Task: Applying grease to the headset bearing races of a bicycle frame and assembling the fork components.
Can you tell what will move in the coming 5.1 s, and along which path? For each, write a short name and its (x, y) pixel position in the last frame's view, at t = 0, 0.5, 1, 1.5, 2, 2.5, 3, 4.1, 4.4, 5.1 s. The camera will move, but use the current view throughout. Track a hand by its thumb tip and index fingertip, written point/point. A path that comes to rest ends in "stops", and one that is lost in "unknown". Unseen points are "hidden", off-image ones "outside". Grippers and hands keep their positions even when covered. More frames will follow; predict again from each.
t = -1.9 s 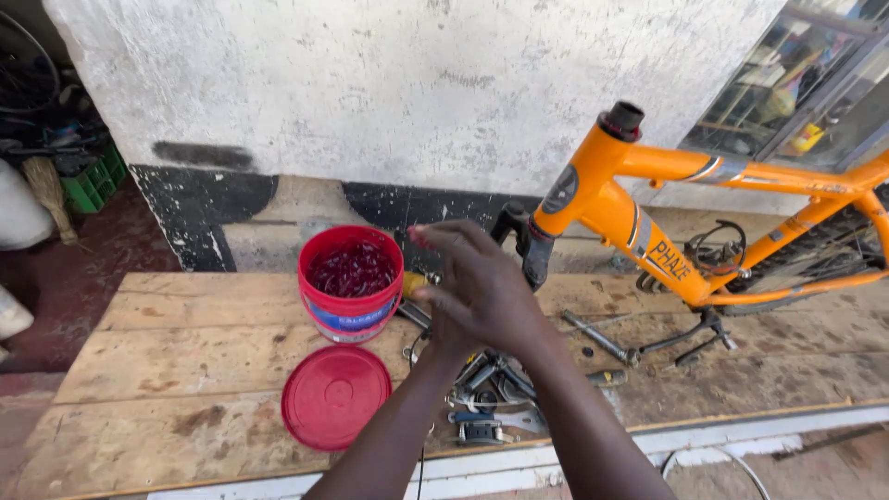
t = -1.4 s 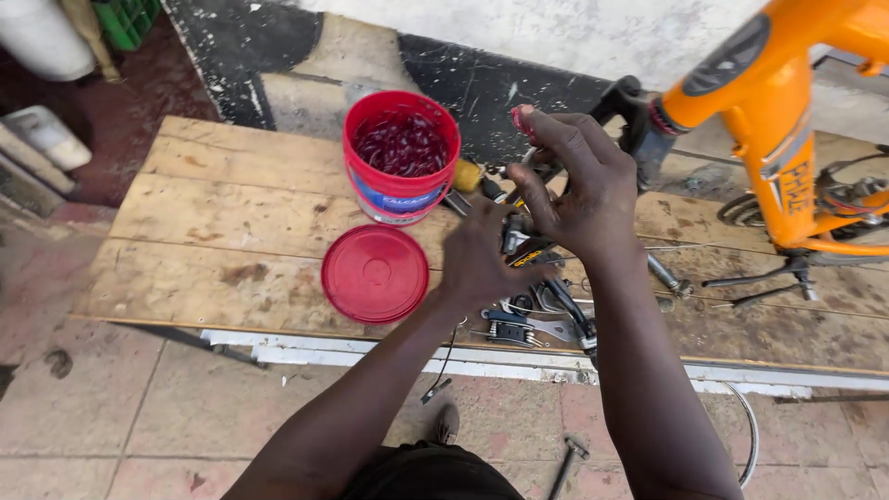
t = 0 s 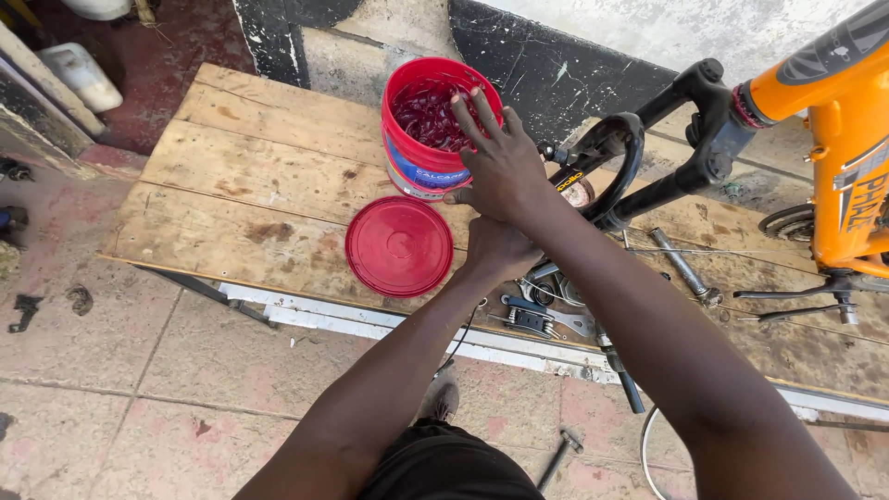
orange bicycle frame: (858, 183) (858, 183) (858, 183) outside (887, 192) outside (845, 175) (859, 201) (873, 201) (869, 203)
black suspension fork: (645, 164) (645, 164) (645, 164) (645, 164) (645, 164) (645, 164) (632, 226) (635, 228) (645, 235) (649, 218)
black threaded headset race ring: hidden hidden hidden hidden (541, 149) hidden hidden (739, 240) outside outside
left hand: (535, 238)/(523, 235) (533, 239)/(525, 231) (547, 225)/(534, 226) (585, 258)/(533, 240) (535, 126)/(526, 103) (719, 84)/(716, 65) (857, 116)/(778, 90) outside/(828, 30) outside outside/(887, 4)
right hand: (441, 203)/(461, 157) (439, 207)/(461, 169) (468, 174)/(489, 111) outside outside outside unknown

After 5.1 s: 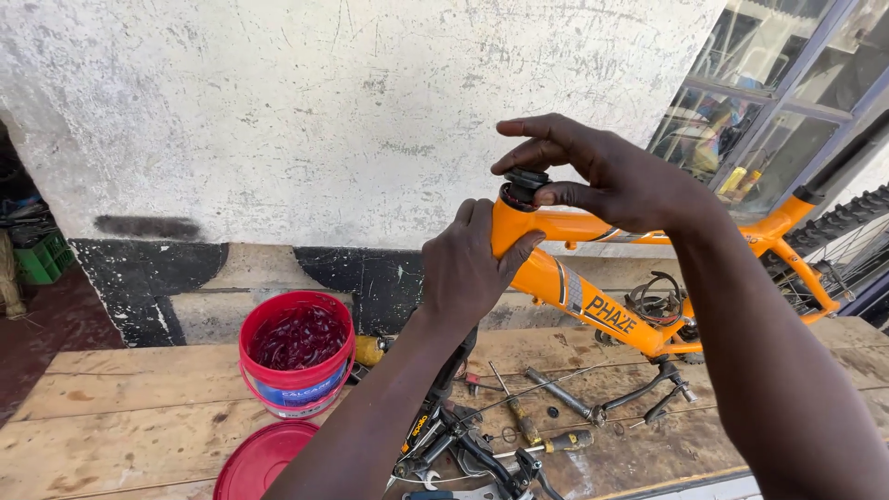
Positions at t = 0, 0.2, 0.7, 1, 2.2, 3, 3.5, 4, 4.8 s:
orange bicycle frame: (611, 312) (609, 311) (606, 311) (607, 314) (610, 312) (615, 319) (619, 316) (655, 328) (654, 340)
black threaded headset race ring: (526, 179) (527, 179) (526, 180) (526, 179) (527, 180) (528, 184) (554, 190) (548, 192) (531, 188)
right hand: (537, 196)/(500, 130) (536, 204)/(493, 119) (539, 205)/(491, 130) (535, 211)/(483, 121) (536, 177)/(513, 114) (567, 142)/(514, 105) (626, 144)/(513, 107) (523, 187)/(510, 141) (538, 197)/(502, 166)

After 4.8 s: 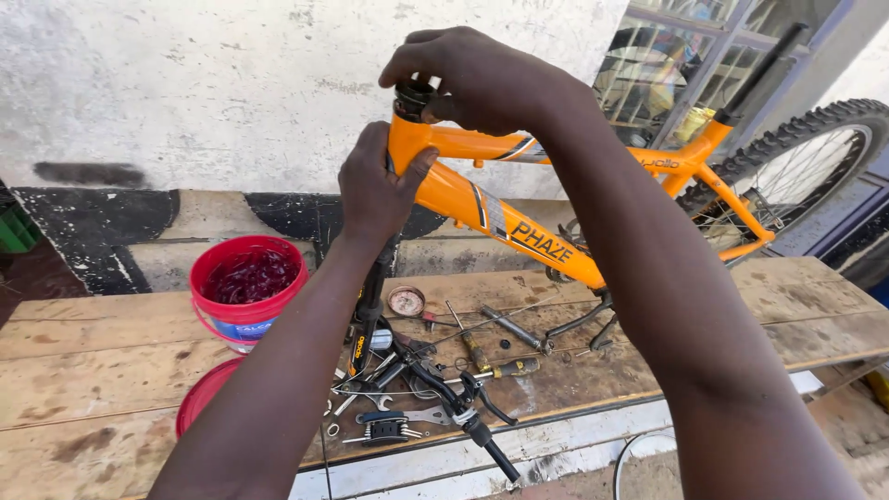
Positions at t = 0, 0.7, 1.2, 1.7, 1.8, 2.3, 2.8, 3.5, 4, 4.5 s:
orange bicycle frame: (542, 242) (531, 241) (536, 241) (536, 241) (534, 243) (535, 242) (530, 244) (512, 235) (500, 240) (489, 227)
right hand: (421, 104)/(384, 73) (404, 90)/(384, 59) (382, 86)/(404, 41) (397, 62)/(404, 1) (419, 66)/(399, 32) (402, 80)/(414, 28) (377, 60)/(424, 40) (459, 50)/(404, 26) (400, 80)/(441, 74) (433, 24)/(350, 15)

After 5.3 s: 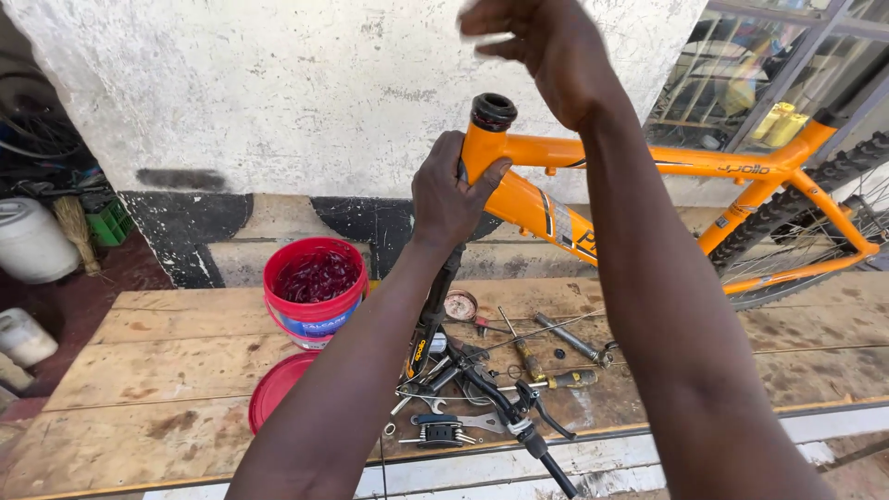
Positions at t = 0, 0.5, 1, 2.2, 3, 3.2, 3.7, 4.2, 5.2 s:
orange bicycle frame: (586, 242) (609, 244) (618, 249) stops
left hand: (507, 156)/(473, 157) (505, 157)/(473, 154) (503, 131)/(455, 79) (511, 142)/(488, 136) (507, 142)/(487, 119) (509, 143)/(480, 131) (508, 143)/(481, 130) (506, 144)/(478, 134) (507, 142)/(483, 120)
right hand: (530, 10)/(487, 12) (467, 103)/(481, 89) (489, 113)/(468, 96) (460, 105)/(520, 114) (459, 101)/(520, 111) (489, 110)/(483, 105) (452, 94)/(527, 111) (482, 117)/(475, 100) (464, 105)/(509, 107)

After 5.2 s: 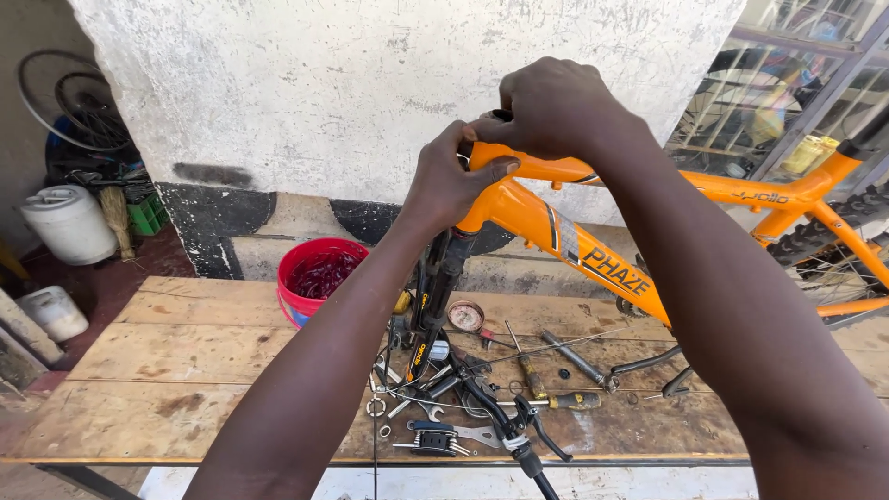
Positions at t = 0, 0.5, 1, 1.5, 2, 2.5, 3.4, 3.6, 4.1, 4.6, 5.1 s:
orange bicycle frame: (617, 271) (605, 266) (607, 264) (614, 269) (621, 278) (631, 277) (620, 272) (638, 282) (649, 291) (659, 288) (614, 274)
black threaded headset race ring: (500, 119) hidden hidden hidden hidden (498, 137) (488, 135) (498, 138) (498, 132) (507, 125) (491, 128)
left hand: (515, 160)/(495, 139) (510, 164)/(491, 147) (511, 165)/(492, 148) (495, 187)/(470, 192) (500, 185)/(482, 187) (519, 184)/(495, 183) (505, 182)/(488, 184) (516, 184)/(493, 180) (512, 183)/(484, 191) (515, 182)/(486, 191) (507, 183)/(480, 184)
right hand: (477, 124)/(520, 128) (460, 118)/(532, 141) (455, 118)/(521, 137) (475, 55)/(469, 74) (473, 58)/(473, 77) (456, 89)/(444, 95) (474, 63)/(458, 76) (454, 83)/(440, 95) (465, 87)/(434, 92) (469, 80)/(441, 96) (548, 215)/(552, 199)

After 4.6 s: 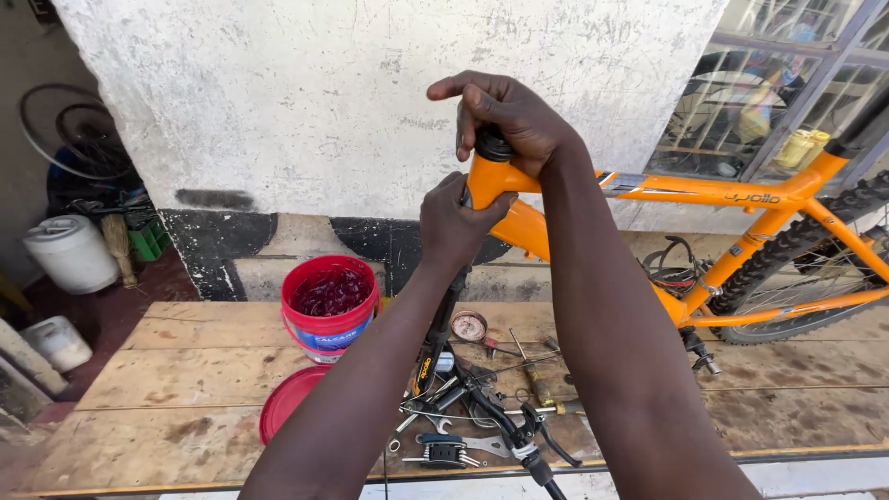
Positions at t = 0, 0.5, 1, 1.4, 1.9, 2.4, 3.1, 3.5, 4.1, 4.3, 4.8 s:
orange bicycle frame: (650, 292) (606, 280) stops
black suspension fork: (438, 326) (426, 324) (427, 319) (428, 317) (428, 313) (428, 314) (429, 313) (432, 312) (431, 310) (434, 315) (432, 307)
black threaded headset race ring: (495, 142) (480, 145) (476, 146) (474, 144) (477, 139) (478, 141) (474, 143) (478, 146) (477, 138) stops
left hand: (505, 196)/(478, 205) (497, 197)/(472, 199) (511, 151)/(489, 135) (509, 151)/(474, 149) (520, 151)/(498, 165) (518, 142)/(497, 165) (517, 141)/(473, 141) (521, 157)/(488, 148) (527, 146)/(498, 149) (517, 133)/(492, 154) (510, 135)/(486, 152)
right hand: (456, 103)/(430, 119) (538, 227)/(542, 210) (409, 283)/(442, 261) (408, 286)/(426, 274) (406, 290)/(421, 278) (406, 290)/(420, 275) (413, 286)/(427, 266) (414, 285)/(430, 262) (418, 284)/(430, 265) stops

